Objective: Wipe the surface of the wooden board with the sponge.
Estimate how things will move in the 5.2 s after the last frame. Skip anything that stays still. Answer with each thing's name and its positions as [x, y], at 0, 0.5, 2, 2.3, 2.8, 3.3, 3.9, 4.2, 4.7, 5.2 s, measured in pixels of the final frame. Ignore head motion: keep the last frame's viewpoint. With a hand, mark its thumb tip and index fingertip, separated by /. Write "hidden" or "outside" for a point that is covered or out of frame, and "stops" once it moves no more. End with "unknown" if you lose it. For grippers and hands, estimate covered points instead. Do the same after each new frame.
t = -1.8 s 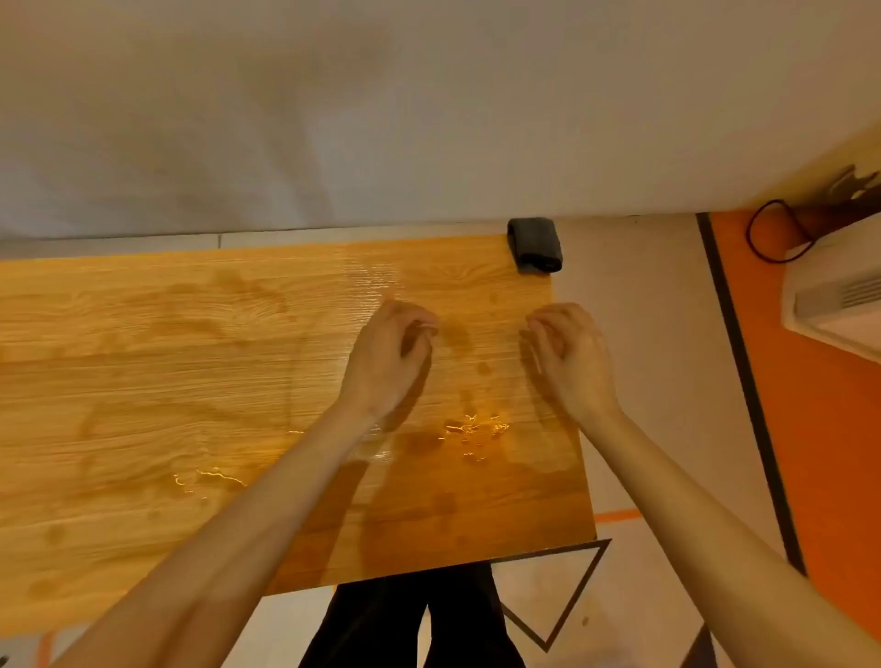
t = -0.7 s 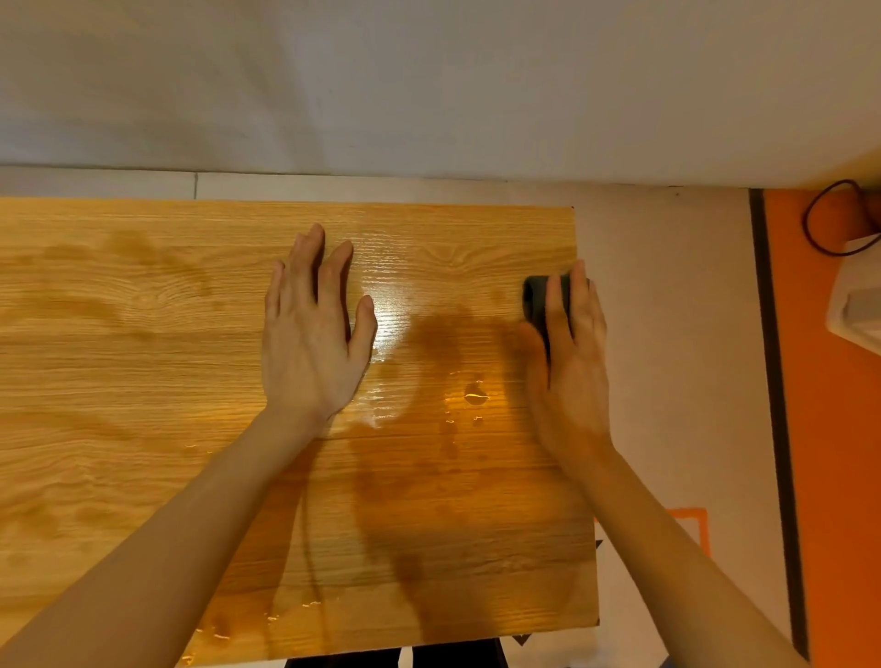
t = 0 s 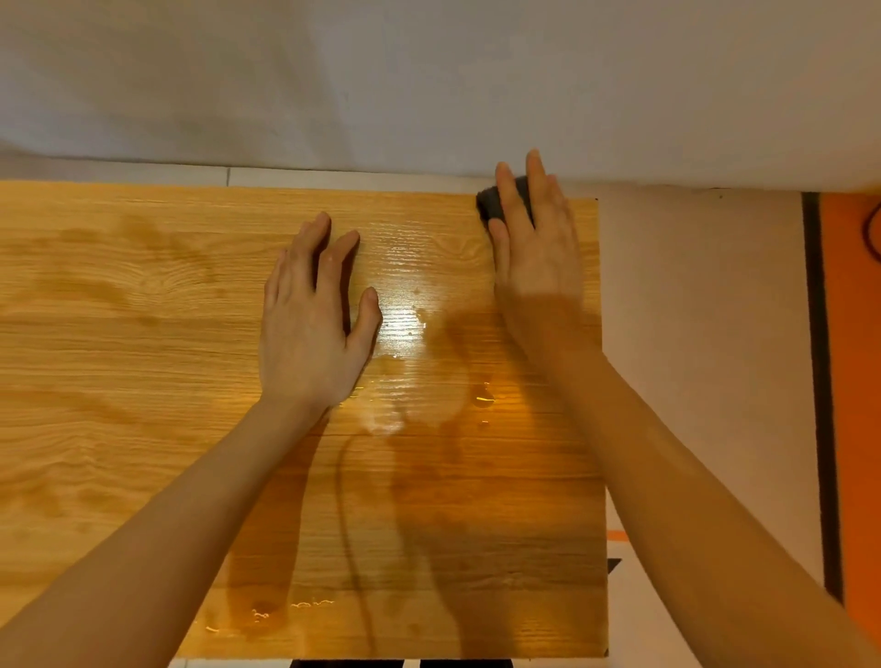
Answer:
dark gray folded sponge cloth: [511, 208] [467, 199] [356, 223] [502, 271] [519, 322] [535, 369] [561, 412] [364, 405] [353, 428] [398, 462]
left hand: [367, 287]/[344, 237] [366, 287]/[346, 237] [251, 290]/[235, 235] [249, 294]/[237, 239] [249, 293]/[238, 240] [251, 294]/[239, 241] [250, 295]/[237, 241] [251, 294]/[238, 240] [261, 450]/[255, 389] [268, 461]/[256, 398]
right hand: [500, 220]/[508, 173] [458, 216]/[469, 168] [349, 232]/[357, 185] [503, 274]/[528, 236] [522, 328]/[555, 290] [532, 372]/[566, 333] [565, 415]/[600, 378] [362, 424]/[379, 369] [342, 436]/[370, 385] [374, 461]/[423, 424]

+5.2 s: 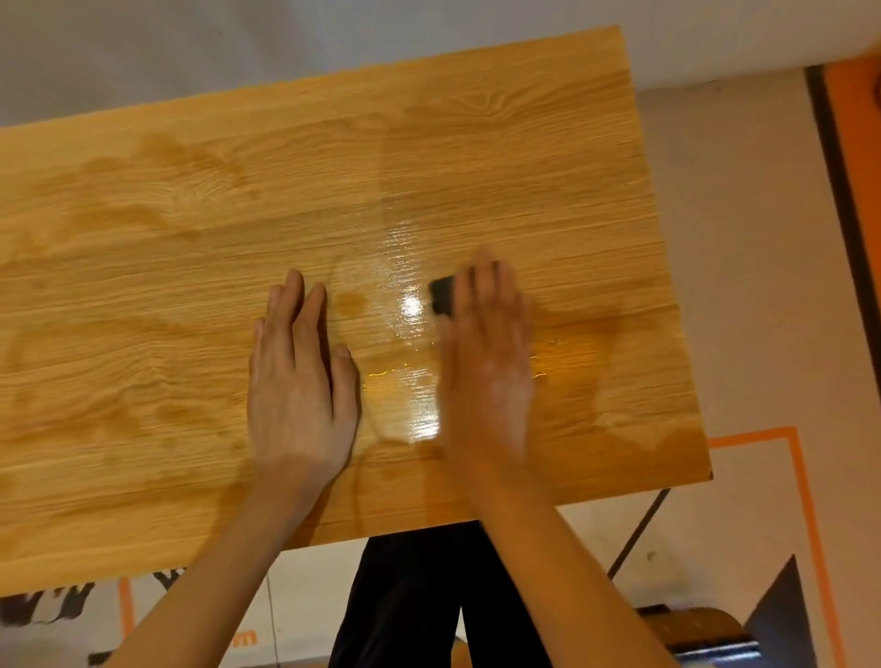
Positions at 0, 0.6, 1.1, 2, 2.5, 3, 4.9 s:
dark gray folded sponge cloth: [465, 302] [452, 301] [425, 354] [510, 443] [577, 478] [637, 467] hidden
right hand: [437, 324]/[482, 264] [438, 315]/[437, 262] [429, 375]/[405, 328] [502, 465]/[492, 411] [567, 499]/[563, 442] [628, 481]/[634, 431] unknown

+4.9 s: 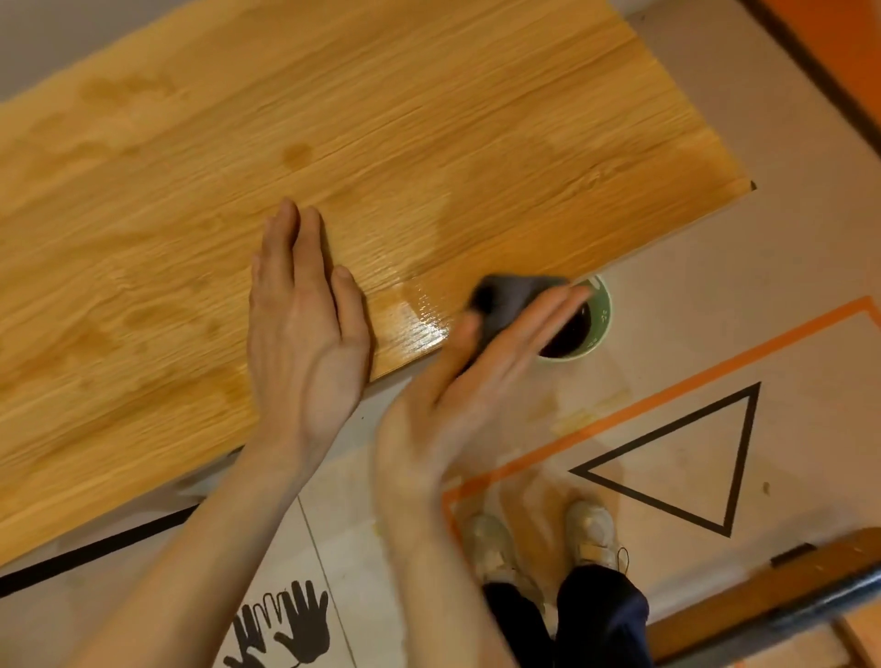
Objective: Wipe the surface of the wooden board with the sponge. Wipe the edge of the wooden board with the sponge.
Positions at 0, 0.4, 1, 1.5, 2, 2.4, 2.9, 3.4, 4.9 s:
dark gray folded sponge cloth: hidden [634, 253] [706, 216] [767, 185] [769, 147] [644, 34] [615, 18] [617, 12] outside

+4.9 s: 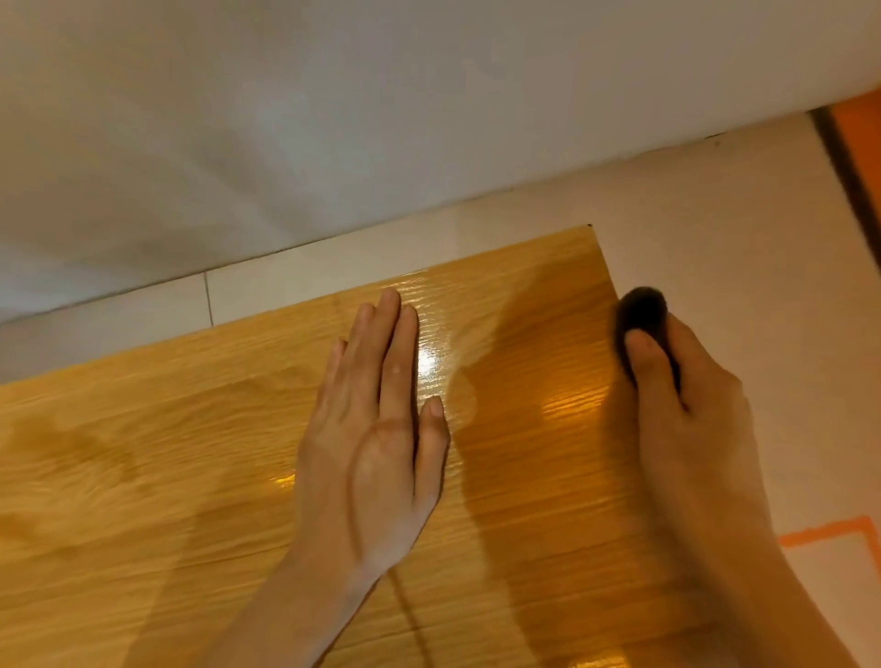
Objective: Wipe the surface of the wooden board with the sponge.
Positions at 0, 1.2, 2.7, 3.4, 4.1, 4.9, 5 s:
dark gray folded sponge cloth: [643, 335] [389, 273] [270, 310] [118, 365] [27, 488] [81, 534] [95, 579]
left hand: [425, 388]/[397, 307] [418, 385]/[401, 319] [1, 498]/outside [10, 506]/outside outside outside outside
right hand: [641, 324]/[623, 289] [385, 262]/[384, 254] [239, 281]/[290, 311] [81, 358]/[105, 323] [30, 518]/[8, 464] [74, 557]/[72, 486] [97, 611]/[85, 538]

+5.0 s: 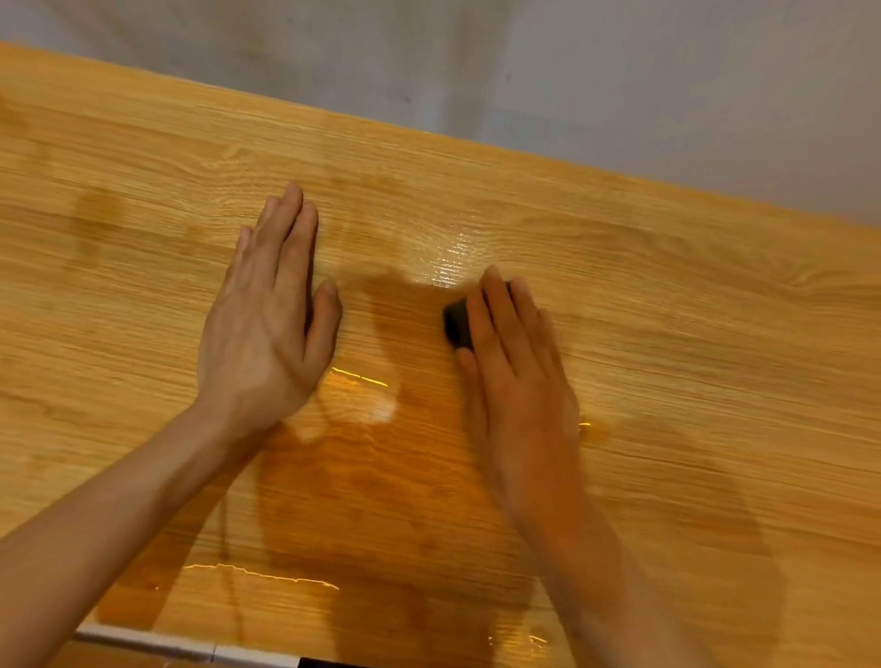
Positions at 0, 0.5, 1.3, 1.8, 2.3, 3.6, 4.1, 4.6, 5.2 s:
dark gray folded sponge cloth: [479, 321] [517, 320] [597, 259] [422, 293] [411, 330] [500, 442] [371, 455] [414, 506] [409, 525]
left hand: [322, 273]/[297, 199] [321, 273]/[297, 200] [321, 267]/[301, 197] [319, 266]/[295, 197] [317, 266]/[292, 195] [295, 420]/[283, 345] [292, 413]/[281, 342] [294, 414]/[283, 342] [275, 507]/[270, 434]
right hand: [472, 345]/[482, 286] [512, 336]/[524, 273] [595, 273]/[611, 219] [400, 316]/[406, 269] [396, 353]/[413, 302] [502, 470]/[497, 415] [352, 476]/[356, 423] [407, 528]/[408, 463] [387, 547]/[408, 501]

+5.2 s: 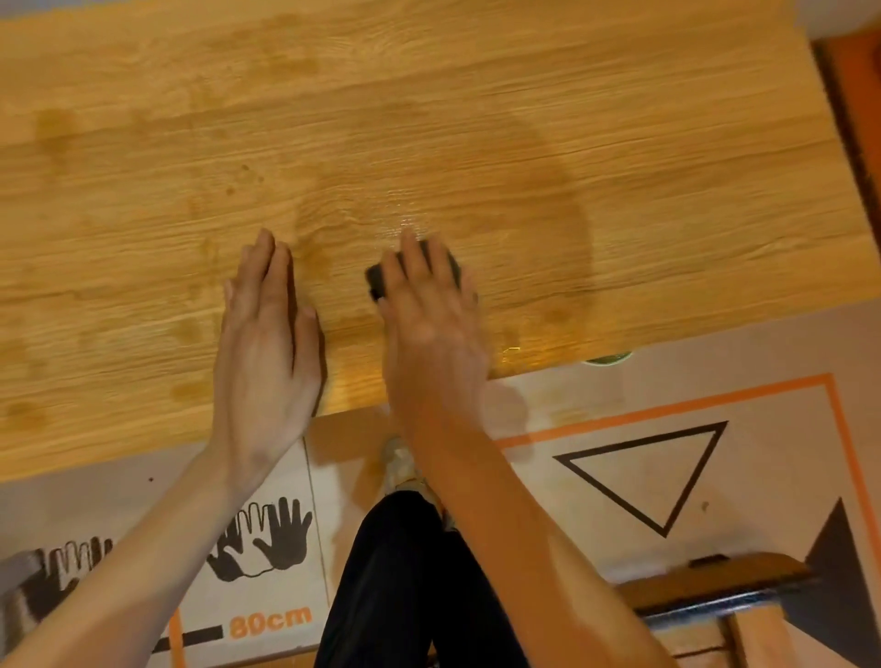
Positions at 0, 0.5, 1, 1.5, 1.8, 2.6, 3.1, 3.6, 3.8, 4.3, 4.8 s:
dark gray folded sponge cloth: [412, 275] [570, 273] [517, 263] [442, 300] [382, 259] [407, 382] [450, 382] [423, 390] [560, 355] [343, 411] [182, 434]
left hand: [295, 299]/[267, 244] [295, 303]/[268, 248] [298, 302]/[271, 250] [297, 301]/[269, 248] [296, 302]/[269, 250] [317, 313]/[306, 252] [321, 317]/[310, 249] [321, 319]/[308, 250] [315, 316]/[304, 249] [107, 340]/[91, 276] [97, 351]/[84, 283]
right hand: [401, 303]/[402, 254] [570, 276]/[564, 232] [512, 283]/[511, 234] [442, 319]/[433, 271] [371, 274]/[373, 230] [377, 395]/[416, 355] [440, 390]/[503, 388] [413, 386]/[479, 376] [540, 373]/[599, 373] [335, 418]/[384, 391] [186, 450]/[186, 413]

